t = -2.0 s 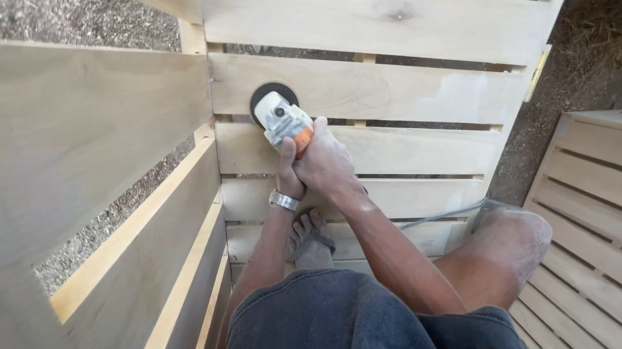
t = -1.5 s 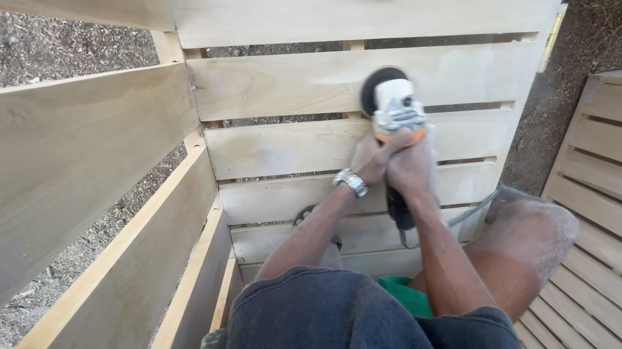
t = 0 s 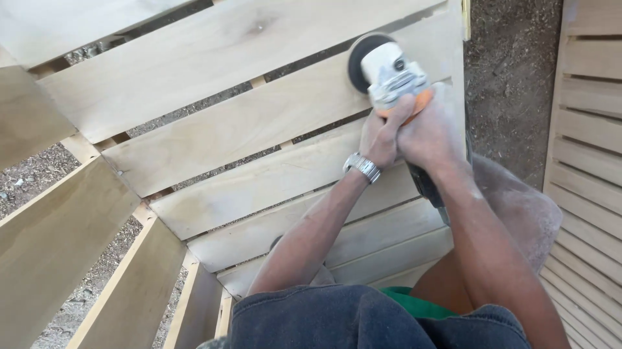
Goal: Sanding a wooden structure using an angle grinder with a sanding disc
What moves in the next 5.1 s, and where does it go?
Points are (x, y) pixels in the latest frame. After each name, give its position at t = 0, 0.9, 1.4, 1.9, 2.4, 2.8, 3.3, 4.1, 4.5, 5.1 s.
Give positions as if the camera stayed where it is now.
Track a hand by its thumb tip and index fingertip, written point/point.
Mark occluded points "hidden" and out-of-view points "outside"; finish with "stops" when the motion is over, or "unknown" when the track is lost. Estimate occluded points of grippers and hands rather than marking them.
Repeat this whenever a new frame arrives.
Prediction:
orange and silver corded angle grinder with sanding disc: (399, 90) (443, 81) (418, 88) (390, 119) (311, 140) (322, 121) (254, 199) (372, 113) (333, 115) (225, 140)
left hand: (420, 99)/(410, 106) (465, 92)/(439, 88) (429, 98)/(434, 104) (391, 130)/(405, 125) (304, 155)/(330, 153) (340, 150)/(334, 131) (253, 203)/(278, 192) (394, 126)/(388, 130) (337, 127)/(342, 117) (236, 148)/(245, 137)
right hand: (397, 118)/(414, 104) (398, 114)/(412, 112) (416, 105)/(428, 102) (407, 144)/(416, 130) (323, 164)/(335, 145) (329, 145)/(337, 137) (258, 220)/(271, 197) (375, 129)/(395, 120) (329, 149)/(354, 122) (226, 176)/(248, 147)

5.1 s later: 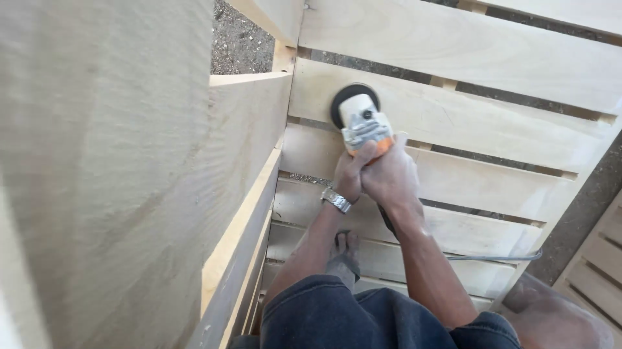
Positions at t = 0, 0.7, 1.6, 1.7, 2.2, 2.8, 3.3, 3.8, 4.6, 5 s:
orange and silver corded angle grinder with sanding disc: (367, 134) (382, 148) (436, 139) (413, 136) (329, 90) (320, 106) (329, 114) (328, 142) (391, 148) (481, 155)
left hand: (373, 144)/(373, 140) (392, 155)/(394, 155) (451, 157)/(436, 160) (430, 153)/(416, 151) (331, 97)/(336, 94) (320, 115)/(330, 110) (332, 122)/(338, 121) (326, 143)/(341, 151) (389, 160)/(404, 172) (493, 168)/(484, 177)
right hand: (361, 161)/(383, 148) (377, 163)/(402, 158) (409, 160)/(430, 155) (391, 162)/(415, 154) (313, 124)/(348, 105) (305, 137)/(339, 120) (313, 141)/(343, 129) (317, 173)/(343, 156) (388, 182)/(408, 164) (476, 182)/(493, 173)

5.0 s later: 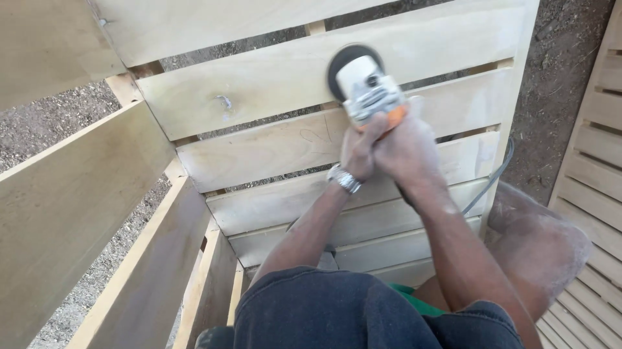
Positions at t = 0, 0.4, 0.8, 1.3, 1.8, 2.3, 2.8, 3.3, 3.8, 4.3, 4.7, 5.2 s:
orange and silver corded angle grinder with sanding disc: (375, 103) (260, 117) (371, 88) (228, 127) (442, 70) (331, 102) (487, 67) (422, 68) (345, 78) (459, 66) (459, 63) (409, 98)
left hand: (389, 115)/(391, 124) (258, 129)/(285, 129) (382, 98)/(384, 97) (218, 142)/(234, 118) (463, 75)/(459, 83) (318, 111)/(351, 116) (511, 75)/(487, 85) (433, 100)/(433, 84) (351, 87)/(354, 74) (476, 70)/(467, 91) (484, 69)/(461, 91) (431, 96)/(422, 110)
right hand: (379, 136)/(395, 118) (266, 150)/(283, 126) (370, 126)/(390, 105) (244, 159)/(257, 126) (437, 108)/(460, 85) (332, 126)/(350, 109) (474, 88)/(503, 84) (422, 85)/(432, 88) (349, 108)/(367, 84) (445, 92)/(468, 83) (452, 89)/(471, 81) (419, 121)/(417, 119)

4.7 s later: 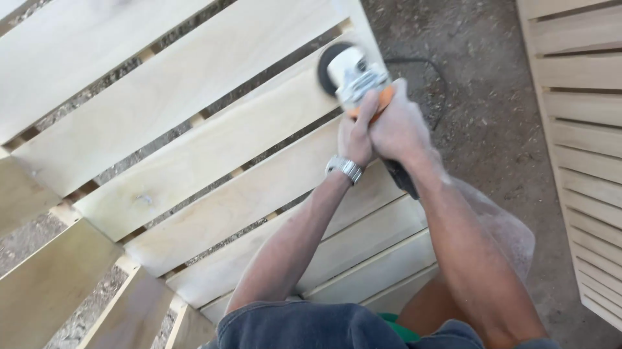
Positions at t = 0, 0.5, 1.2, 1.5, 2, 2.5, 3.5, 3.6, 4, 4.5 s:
orange and silver corded angle grinder with sanding disc: (363, 89) (327, 138) (387, 106) (370, 113) (286, 152) (294, 140) (276, 211) (272, 200) (308, 160) (160, 193)
left hand: (382, 95)/(383, 111) (340, 137)/(349, 143) (404, 118)/(389, 112) (382, 125)/(389, 127) (280, 163)/(306, 157) (303, 150)/(313, 136) (281, 224)/(297, 212) (278, 213)/(298, 203) (272, 250)/(272, 234) (163, 205)/(195, 178)
right hand: (365, 118)/(388, 99) (343, 159)/(348, 152) (381, 123)/(406, 117) (372, 138)/(391, 118) (293, 164)/(313, 149) (298, 170)/(316, 145) (281, 238)/(300, 210) (283, 225)/(299, 204) (300, 192)/(313, 173) (154, 233)/(180, 199)

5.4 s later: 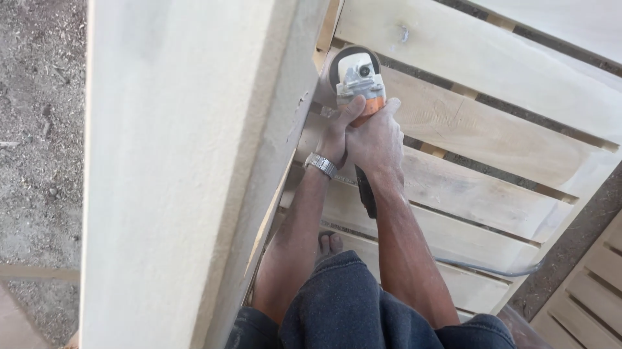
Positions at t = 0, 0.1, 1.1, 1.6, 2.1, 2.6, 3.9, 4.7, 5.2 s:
orange and silver corded angle grinder with sanding disc: (362, 95) (360, 95) (347, 110) (358, 115) (369, 121) (398, 155) (409, 149) (376, 130) (394, 149)
left hand: (360, 100)/(366, 104) (358, 99)/(365, 104) (346, 118)/(352, 120) (363, 116)/(365, 112) (371, 127)/(372, 125) (395, 158)/(405, 166) (418, 158)/(407, 164) (372, 128)/(388, 135) (391, 152)/(400, 167)
right hand: (340, 123)/(374, 114) (340, 121)/(375, 113) (327, 135)/(362, 127) (336, 142)/(369, 133) (350, 146)/(385, 139) (381, 178)/(405, 170) (401, 170)/(417, 162) (367, 153)/(390, 147) (381, 174)/(398, 162)

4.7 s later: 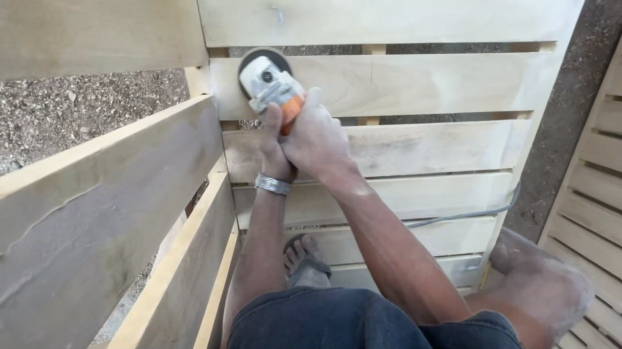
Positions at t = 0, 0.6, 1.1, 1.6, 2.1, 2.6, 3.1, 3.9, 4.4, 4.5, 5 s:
orange and silver corded angle grinder with sanding disc: (278, 98) (307, 110) (464, 101) (376, 101) (347, 90) (446, 98) (385, 114) (403, 98) (513, 82) (473, 86) (492, 94)
left hand: (270, 99)/(298, 96) (304, 115)/(322, 127) (485, 111)/(469, 111) (383, 107)/(388, 107) (338, 96)/(359, 97) (460, 108)/(447, 124) (375, 117)/(394, 126) (400, 113)/(405, 105) (536, 88)/(501, 96) (477, 96)/(473, 106) (508, 101)/(482, 121)
right hand: (277, 129)/(303, 110) (304, 144)/(321, 122) (446, 126)/(479, 115) (368, 128)/(405, 103) (341, 120)/(365, 98) (420, 121)/(444, 111) (383, 143)/(407, 116) (405, 111)/(417, 110) (496, 87)/(518, 93) (465, 99)/(477, 102) (482, 102)/(498, 111)

